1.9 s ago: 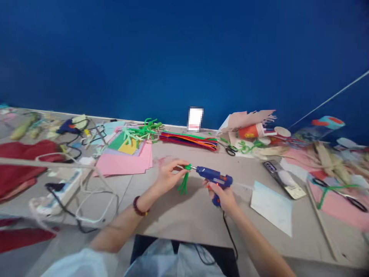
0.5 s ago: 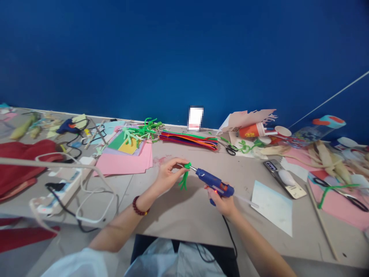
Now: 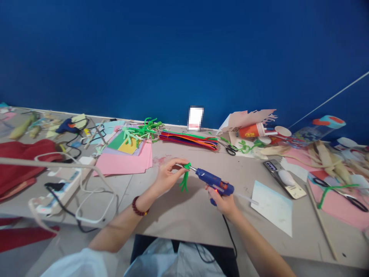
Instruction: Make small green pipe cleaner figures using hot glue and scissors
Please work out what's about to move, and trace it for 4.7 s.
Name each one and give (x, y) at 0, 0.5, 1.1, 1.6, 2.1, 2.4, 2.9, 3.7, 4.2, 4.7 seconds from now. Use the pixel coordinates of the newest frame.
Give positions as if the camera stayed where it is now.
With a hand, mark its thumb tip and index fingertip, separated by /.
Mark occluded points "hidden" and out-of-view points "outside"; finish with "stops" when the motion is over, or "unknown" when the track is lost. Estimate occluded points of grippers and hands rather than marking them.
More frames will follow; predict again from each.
green pipe cleaner figure: (186, 176) (185, 176) (185, 177) (185, 177) (186, 179) (186, 181) (187, 184) stops
right hand: (208, 188)/(208, 190) (209, 186)/(207, 189) (210, 185)/(210, 194) (208, 185)/(207, 190) (208, 186)/(210, 192) (208, 187)/(209, 190) (210, 187)/(212, 193) (211, 188)/(212, 191) (211, 188)/(215, 194) unknown

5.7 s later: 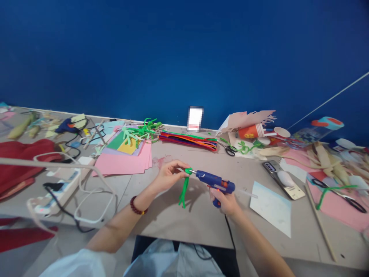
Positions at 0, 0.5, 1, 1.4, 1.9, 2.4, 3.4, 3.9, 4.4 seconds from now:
right hand: (210, 189)/(213, 196) (209, 188)/(207, 192) (210, 189)/(206, 191) (208, 188)/(209, 192) (209, 190)/(206, 191) (210, 188)/(210, 195) (210, 187)/(206, 190) (209, 188)/(209, 194) (209, 190)/(208, 189)

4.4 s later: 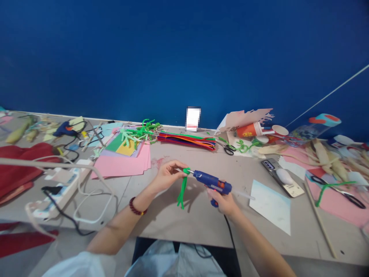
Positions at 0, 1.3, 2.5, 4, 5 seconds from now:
right hand: (208, 189)/(207, 189) (206, 186)/(201, 185) (210, 184)/(207, 188) (209, 186)/(208, 191) (213, 189)/(209, 191)

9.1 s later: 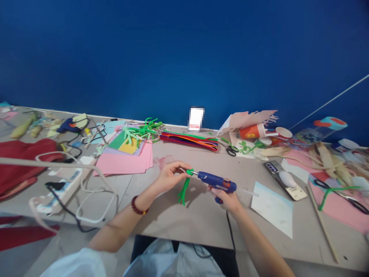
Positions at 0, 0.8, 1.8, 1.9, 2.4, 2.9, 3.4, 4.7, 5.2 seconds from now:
blue hot glue gun: (218, 182) hidden (215, 181) (215, 181) (216, 179) (215, 174) (215, 175) (220, 169) (220, 169)
green pipe cleaner figure: (186, 184) (187, 185) (185, 181) (185, 181) (184, 180) (182, 176) (182, 176) (191, 189) (199, 180)
left hand: (191, 175)/(190, 170) (190, 175)/(190, 170) (187, 171)/(186, 165) (187, 171)/(186, 165) (187, 171)/(186, 164) (185, 169)/(185, 164) (185, 169)/(184, 163) (198, 183)/(196, 178) (199, 181)/(196, 174)

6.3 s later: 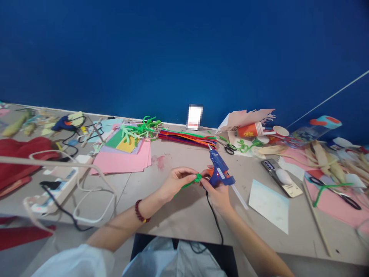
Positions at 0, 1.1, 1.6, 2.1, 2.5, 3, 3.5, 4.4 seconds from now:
blue hot glue gun: (220, 169) (219, 174) (215, 176) (213, 177) (213, 177) (214, 179) stops
green pipe cleaner figure: (195, 181) (180, 169) (180, 172) (179, 172) (179, 172) (180, 173) (179, 176) (178, 178)
left hand: (196, 177)/(197, 174) (184, 165)/(181, 163) (185, 166)/(183, 163) (185, 166)/(183, 162) (186, 166)/(183, 160) (187, 167)/(184, 162) stops
right hand: (203, 179)/(209, 168) (212, 182)/(207, 180) (209, 184)/(204, 182) (207, 184)/(203, 184) (207, 184)/(206, 187) (207, 187)/(207, 191) (208, 188)/(204, 186) (208, 187)/(207, 191)

